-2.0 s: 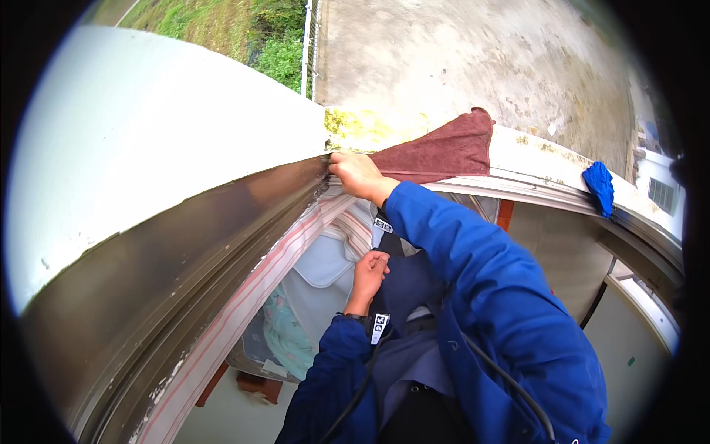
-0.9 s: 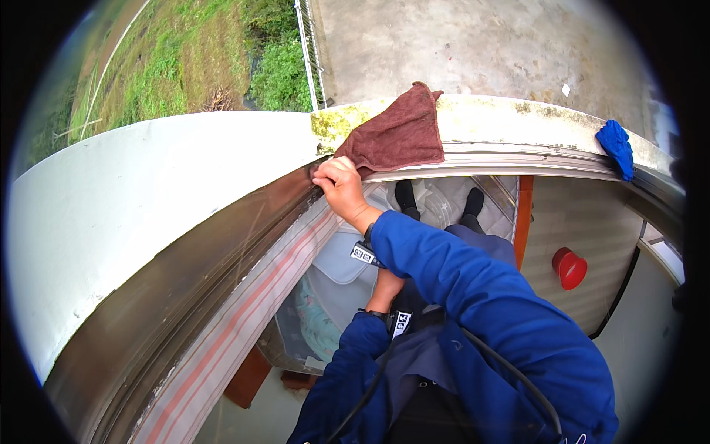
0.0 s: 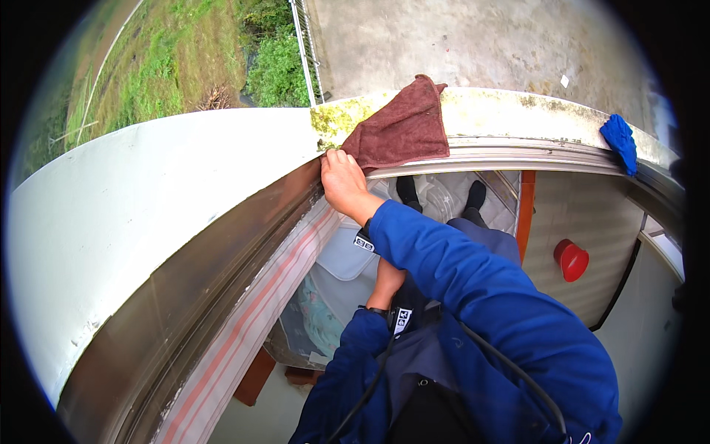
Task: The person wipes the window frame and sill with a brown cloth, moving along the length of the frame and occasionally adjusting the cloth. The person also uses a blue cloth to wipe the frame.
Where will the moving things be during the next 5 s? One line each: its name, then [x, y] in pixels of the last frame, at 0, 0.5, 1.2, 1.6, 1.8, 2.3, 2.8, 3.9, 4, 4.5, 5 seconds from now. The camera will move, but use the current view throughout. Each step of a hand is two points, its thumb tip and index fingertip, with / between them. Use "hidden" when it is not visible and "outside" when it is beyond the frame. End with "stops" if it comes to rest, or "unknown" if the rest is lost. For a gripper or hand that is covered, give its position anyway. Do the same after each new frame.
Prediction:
brown cloth: [405, 130] [404, 128] [404, 128] [408, 123] [407, 124] [408, 124] [407, 123] [411, 141] [449, 115] [405, 121] [402, 127]
left hand: [408, 251]/[401, 237] [406, 251]/[407, 243] [413, 254]/[408, 240] [413, 250]/[415, 253] [413, 253]/[413, 255] [410, 248]/[411, 250] [382, 225]/[380, 220] [385, 157]/[380, 155] [378, 147]/[375, 147] [365, 198]/[368, 192] [402, 243]/[406, 244]
right hand: [329, 176]/[325, 165] [330, 165]/[324, 168] [325, 167]/[325, 163] [348, 171]/[339, 171] [342, 177]/[333, 177] [335, 172]/[334, 171] [348, 158]/[338, 155] [425, 105]/[423, 96] [387, 141]/[373, 125] [352, 169]/[351, 161] [339, 176]/[337, 175]

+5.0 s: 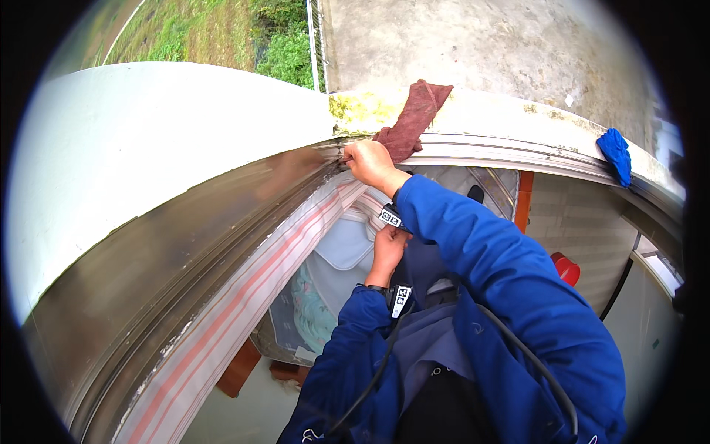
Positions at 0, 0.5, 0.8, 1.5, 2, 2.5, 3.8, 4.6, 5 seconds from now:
brown cloth: [413, 122] [412, 122] [409, 123] [390, 127] [372, 166] [468, 115] [365, 151] [139, 437] [510, 118]
left hand: [404, 232]/[407, 234] [399, 233]/[403, 233] [400, 237]/[405, 238] [407, 231]/[407, 223] [415, 224]/[415, 219] [432, 221]/[433, 222] [406, 224]/[405, 215] [422, 189]/[422, 183] [400, 176]/[405, 176]
right hand: [349, 162]/[348, 161] [348, 159]/[348, 158] [344, 162]/[340, 154] [319, 175]/[310, 154] [281, 204]/[264, 177] [391, 147]/[379, 133] [298, 195]/[297, 192] unknown

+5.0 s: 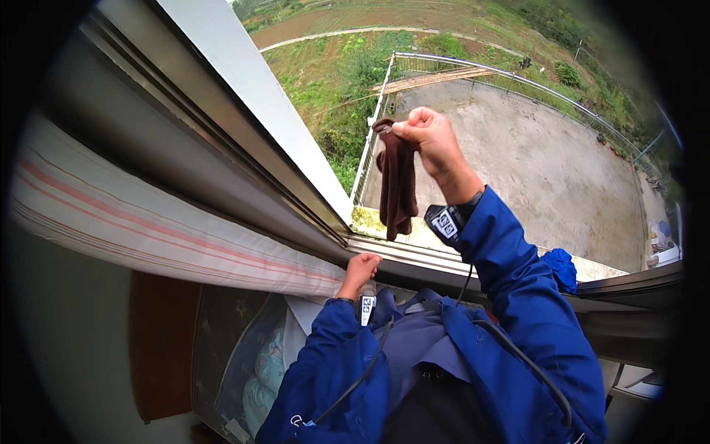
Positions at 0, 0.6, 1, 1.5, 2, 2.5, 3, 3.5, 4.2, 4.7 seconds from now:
brown cloth: [397, 181] [473, 178] [459, 215] [423, 237] [419, 241] [414, 241] stops
left hand: [378, 258]/[382, 260] [341, 272]/[343, 273] [363, 274]/[365, 274] [369, 297]/[371, 298] [361, 316]/[362, 317] [363, 321]/[364, 322] [366, 325]/[368, 326] [370, 324]/[372, 325] [374, 328]/[376, 329] [377, 327]/[378, 328]
right hand: [394, 129]/[410, 126] [495, 151]/[507, 158] [475, 183]/[485, 186] [377, 244]/[378, 237] [365, 239]/[363, 238] [357, 240]/[358, 237] [360, 243]/[354, 239] [362, 244]/[361, 241] stops

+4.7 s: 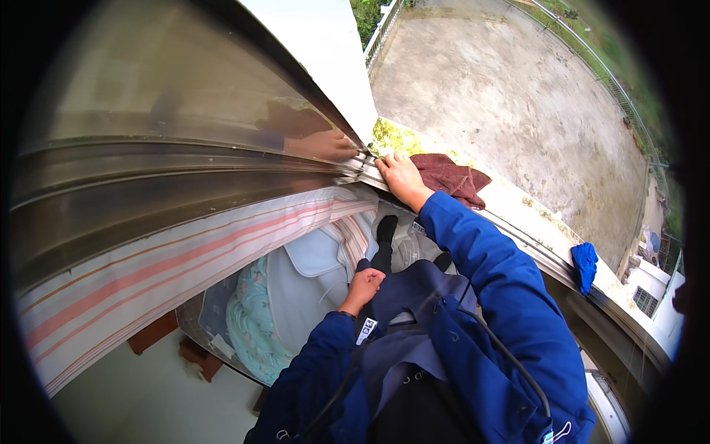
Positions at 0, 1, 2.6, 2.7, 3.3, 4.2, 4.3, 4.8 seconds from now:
brown cloth: [449, 179] [459, 178] [481, 181] [483, 182] [514, 196] [551, 119] [548, 121] [567, 150]
left hand: [382, 277]/[383, 277] [382, 272]/[383, 273] [403, 273]/[405, 274] [403, 273]/[404, 274] [413, 261]/[413, 262] [423, 247]/[422, 248] [423, 246]/[422, 247] [462, 205]/[463, 199]
right hand: [384, 173]/[377, 161] [411, 182]/[404, 175] [468, 209]/[458, 197] [471, 210]/[461, 198] [523, 221]/[521, 222] [576, 116]/[577, 116] [574, 116]/[576, 116] [609, 129]/[600, 116]

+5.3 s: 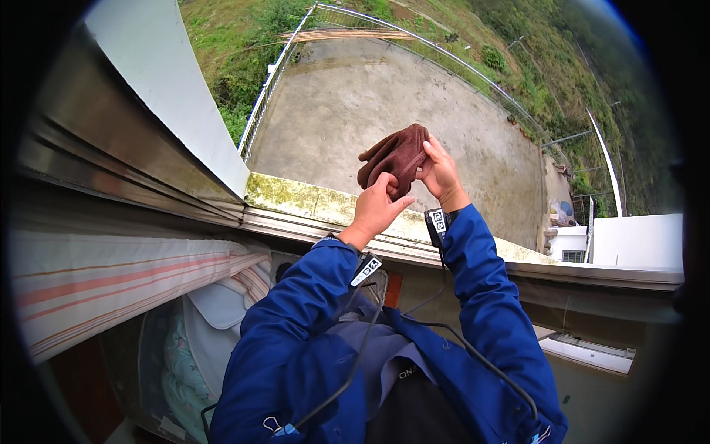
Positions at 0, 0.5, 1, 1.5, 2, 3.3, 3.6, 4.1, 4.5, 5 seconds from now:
brown cloth: [395, 159] [326, 190] [412, 186] [333, 213] [334, 213] [331, 212] [339, 211] [349, 209] [353, 210] [344, 210]
left hand: [407, 197]/[396, 191] [391, 168]/[391, 163] [292, 248]/[292, 245] [293, 307]/[292, 305] [282, 312]/[283, 310] [289, 322]/[287, 319] [287, 318]/[287, 317] [294, 313]/[294, 313] [296, 318]/[295, 317] [296, 320]/[294, 321]
right hand: [428, 141]/[416, 129] [386, 169]/[379, 164] [407, 177]/[403, 176] [263, 208]/[265, 203] [257, 216]/[257, 212] [253, 215]/[253, 213] [256, 218]/[249, 211] [296, 225]/[286, 217] [306, 228]/[304, 224] [270, 220]/[268, 218]

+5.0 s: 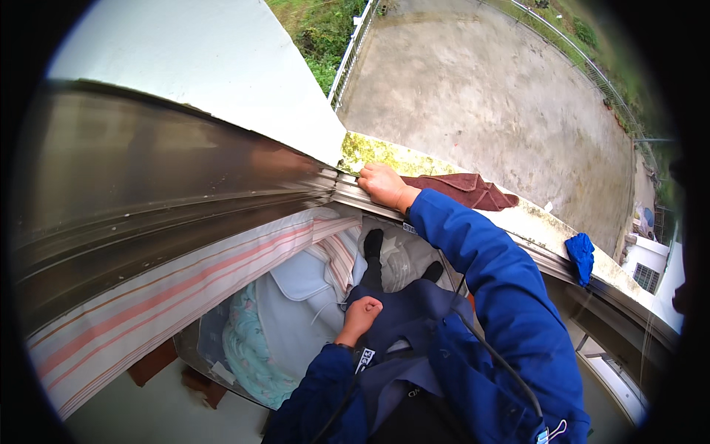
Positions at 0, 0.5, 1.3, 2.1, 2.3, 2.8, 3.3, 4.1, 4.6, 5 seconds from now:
brown cloth: [460, 190] [446, 186] [479, 193] [480, 192] [478, 190] [473, 195] [464, 187] [545, 169] [572, 172] [468, 197]
left hand: [381, 307]/[379, 306] [385, 302]/[383, 302] [421, 297]/[417, 297] [417, 305]/[414, 304] [415, 305]/[412, 305] [412, 305]/[409, 305] [405, 299]/[400, 299] [467, 204]/[465, 196] [532, 203]/[530, 188] [528, 191]/[526, 181]
right hand: [369, 190]/[366, 187] [357, 186]/[349, 178] [482, 228]/[469, 215] [467, 219]/[466, 216] [460, 215]/[459, 212] [430, 205]/[429, 202] [390, 175]/[389, 170] [573, 136]/[573, 132] [611, 145]/[608, 141] [508, 201]/[512, 171]

